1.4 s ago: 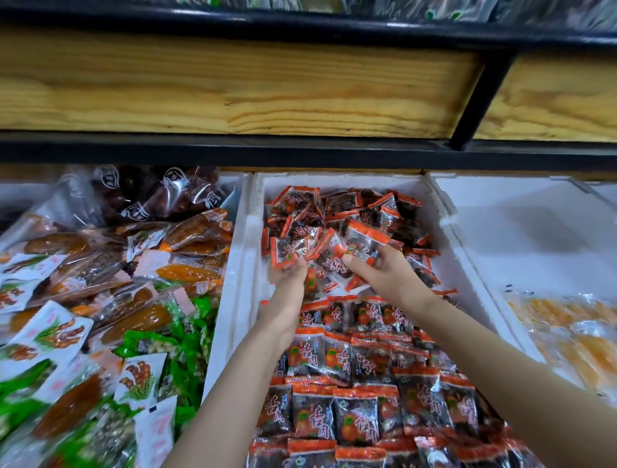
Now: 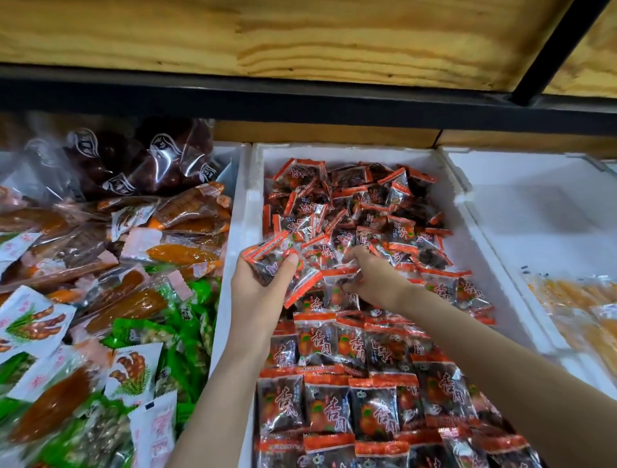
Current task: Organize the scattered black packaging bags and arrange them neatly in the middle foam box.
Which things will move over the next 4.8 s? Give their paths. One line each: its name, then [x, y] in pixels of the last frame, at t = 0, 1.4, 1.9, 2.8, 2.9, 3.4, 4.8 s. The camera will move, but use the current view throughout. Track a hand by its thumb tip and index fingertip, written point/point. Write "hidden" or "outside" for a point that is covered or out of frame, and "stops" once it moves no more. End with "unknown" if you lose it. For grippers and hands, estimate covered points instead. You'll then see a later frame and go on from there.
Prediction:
black snack packet with orange edges: [271, 257] [290, 249] [269, 248] [317, 290] [317, 296] [328, 263] hidden
black snack packet with orange edges: [302, 278] [333, 232] [311, 288] hidden hidden hidden hidden
left hand: [295, 251]/[282, 243] [286, 253]/[281, 236] [267, 250]/[257, 234] [335, 287]/[317, 259] [328, 285]/[317, 256] [311, 360]/[320, 316] [295, 233]/[296, 209]
right hand: [345, 283]/[343, 259] [330, 243]/[340, 233] [310, 276]/[313, 268] [321, 313]/[340, 301] [318, 306]/[348, 300] [319, 261]/[327, 251] [323, 265]/[321, 228]

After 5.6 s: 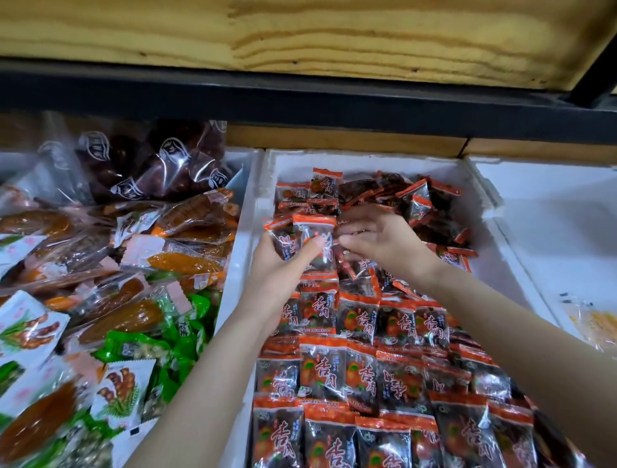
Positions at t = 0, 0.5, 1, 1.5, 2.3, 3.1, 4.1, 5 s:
bunch of black and orange snack packets: [301, 240] [286, 246] [291, 257] [294, 250] [282, 245] outside outside outside
black snack packet with orange edges: hidden hidden hidden [353, 263] [374, 263] outside outside outside
left hand: [325, 234]/[305, 223] [302, 236]/[288, 233] [298, 240]/[296, 243] [317, 249]/[282, 228] [316, 244]/[247, 226] outside/[279, 396] outside outside
right hand: [342, 241]/[344, 218] [356, 249]/[358, 246] [329, 279]/[317, 238] [361, 285]/[348, 264] [388, 280]/[385, 267] outside outside/[279, 466] outside

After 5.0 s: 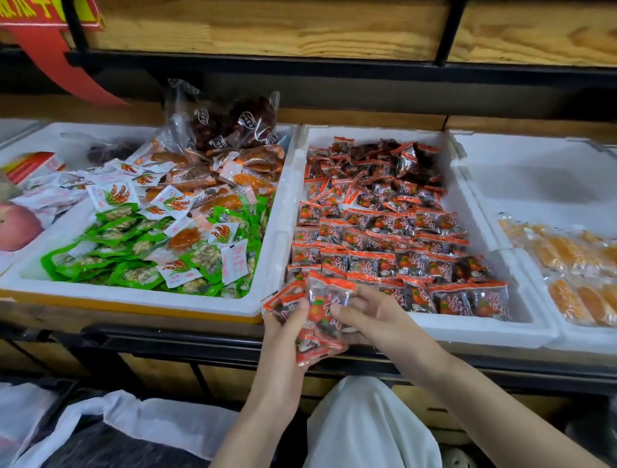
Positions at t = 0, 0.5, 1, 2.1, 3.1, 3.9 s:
bunch of black and orange snack packets: [296, 317] [275, 305] [276, 304] [312, 287] [324, 281] [390, 280]
black snack packet with orange edges: [328, 300] [339, 276] [334, 280] hidden hidden hidden
black snack packet with orange edges: hidden hidden hidden [337, 299] [363, 287] hidden
left hand: [311, 299]/[302, 282] [287, 291]/[265, 269] [290, 292]/[265, 267] [334, 274]/[323, 259] [321, 280]/[325, 264] [400, 258]/[391, 229]
right hand: [329, 309]/[326, 303] [347, 263]/[353, 260] [336, 264]/[346, 265] [324, 302]/[326, 268] [367, 260]/[367, 270] [385, 288]/[386, 277]

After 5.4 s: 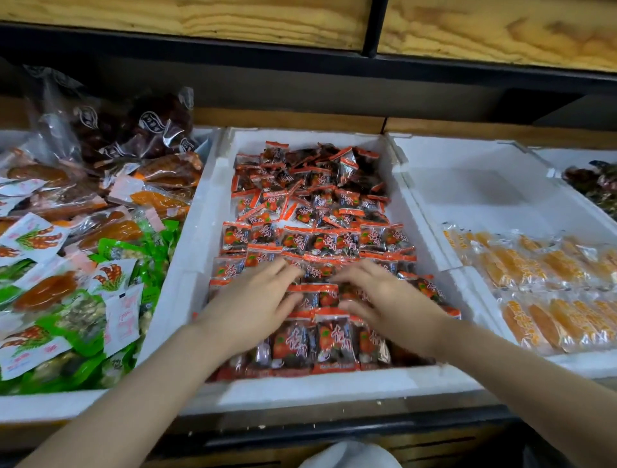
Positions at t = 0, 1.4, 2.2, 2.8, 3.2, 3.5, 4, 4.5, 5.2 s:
black snack packet with orange edges: hidden [330, 181] [368, 318] [369, 340] stops
black snack packet with orange edges: hidden [371, 190] [402, 328] [406, 336] stops
black snack packet with orange edges: hidden hidden hidden hidden hidden hidden [324, 202] [328, 198] [383, 226]
black snack packet with orange edges: hidden hidden hidden hidden hidden hidden [348, 208] [355, 187] [423, 233]
left hand: [308, 278]/[314, 252] [333, 187]/[327, 186] [379, 314]/[374, 290] [381, 340]/[384, 294] [384, 345]/[389, 301] [359, 272]/[363, 247] [335, 220]/[308, 201] [333, 203]/[319, 192] [409, 236]/[378, 204]
right hand: [338, 292]/[328, 264] [367, 183]/[383, 177] [400, 314]/[409, 310] [414, 317]/[406, 306] [408, 323]/[383, 301] [389, 256]/[376, 238] [348, 217]/[344, 196] [354, 188]/[354, 173] [407, 240]/[399, 230]

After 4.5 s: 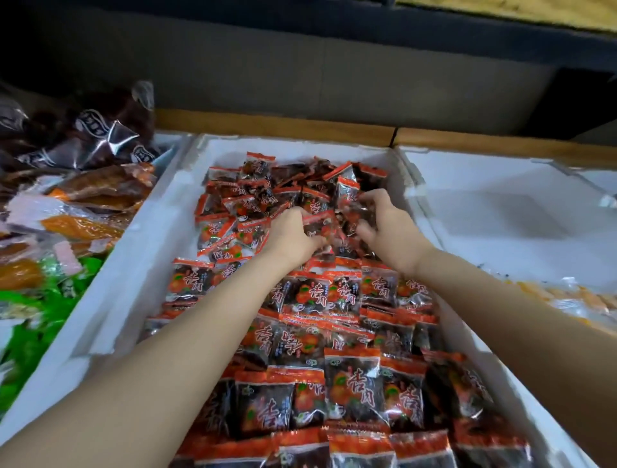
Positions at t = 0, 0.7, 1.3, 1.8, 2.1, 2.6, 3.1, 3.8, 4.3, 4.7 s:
black snack packet with orange edges: [320, 230] [406, 304] [442, 385] [472, 428] [433, 419] [512, 374] [485, 379] [485, 389] hidden hidden
black snack packet with orange edges: [358, 218] [474, 328] [595, 453] outside outside outside stops
black snack packet with orange edges: hidden hidden hidden hidden hidden hidden hidden hidden [321, 243] [323, 223]
left hand: [326, 235]/[309, 219] [450, 320]/[394, 257] [442, 397]/[413, 310] [444, 375]/[436, 337] [425, 364]/[427, 332] [503, 338]/[472, 318] [449, 384]/[440, 337] [386, 313]/[389, 285] [328, 249]/[301, 225] [329, 228]/[310, 215]
right hand: [356, 217]/[357, 196] [449, 330]/[431, 306] [551, 456]/[554, 412] [503, 431]/[508, 466] [489, 427]/[455, 411] [492, 394]/[484, 300] [461, 358]/[456, 329] [458, 281]/[433, 268] [353, 254]/[358, 223] [372, 242]/[358, 223]

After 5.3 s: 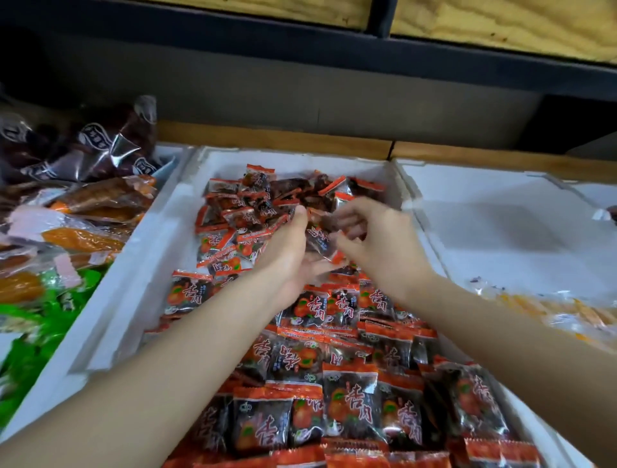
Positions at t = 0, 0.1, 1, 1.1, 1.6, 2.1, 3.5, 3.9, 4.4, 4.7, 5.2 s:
black snack packet with orange edges: [307, 234] [292, 232] [211, 222] [209, 220] [224, 235] [304, 301] [309, 324] [288, 359] [298, 387] [299, 386] [302, 391]
black snack packet with orange edges: [326, 236] [324, 231] [239, 224] [238, 223] [259, 239] [344, 317] [367, 350] [373, 358] [352, 384] [352, 390] [355, 401]
black snack packet with orange edges: hidden hidden [283, 266] [283, 265] [321, 241] [398, 394] [408, 426] stops
left hand: [312, 209]/[327, 220] [318, 214]/[327, 222] [236, 213]/[215, 200] [235, 211]/[212, 197] [259, 233]/[238, 215] [341, 301]/[320, 285] [338, 333]/[322, 304] [313, 340]/[286, 354] [309, 357]/[301, 352] [295, 347]/[300, 346] [312, 349]/[305, 345]
right hand: [331, 238]/[326, 217] [312, 262]/[302, 241] [282, 277]/[281, 248] [282, 277]/[285, 251] [315, 233]/[328, 237] [381, 355]/[398, 367] [336, 366]/[366, 348] [357, 339]/[370, 308] [346, 348]/[351, 361] [346, 353]/[342, 358] [348, 359]/[330, 359]

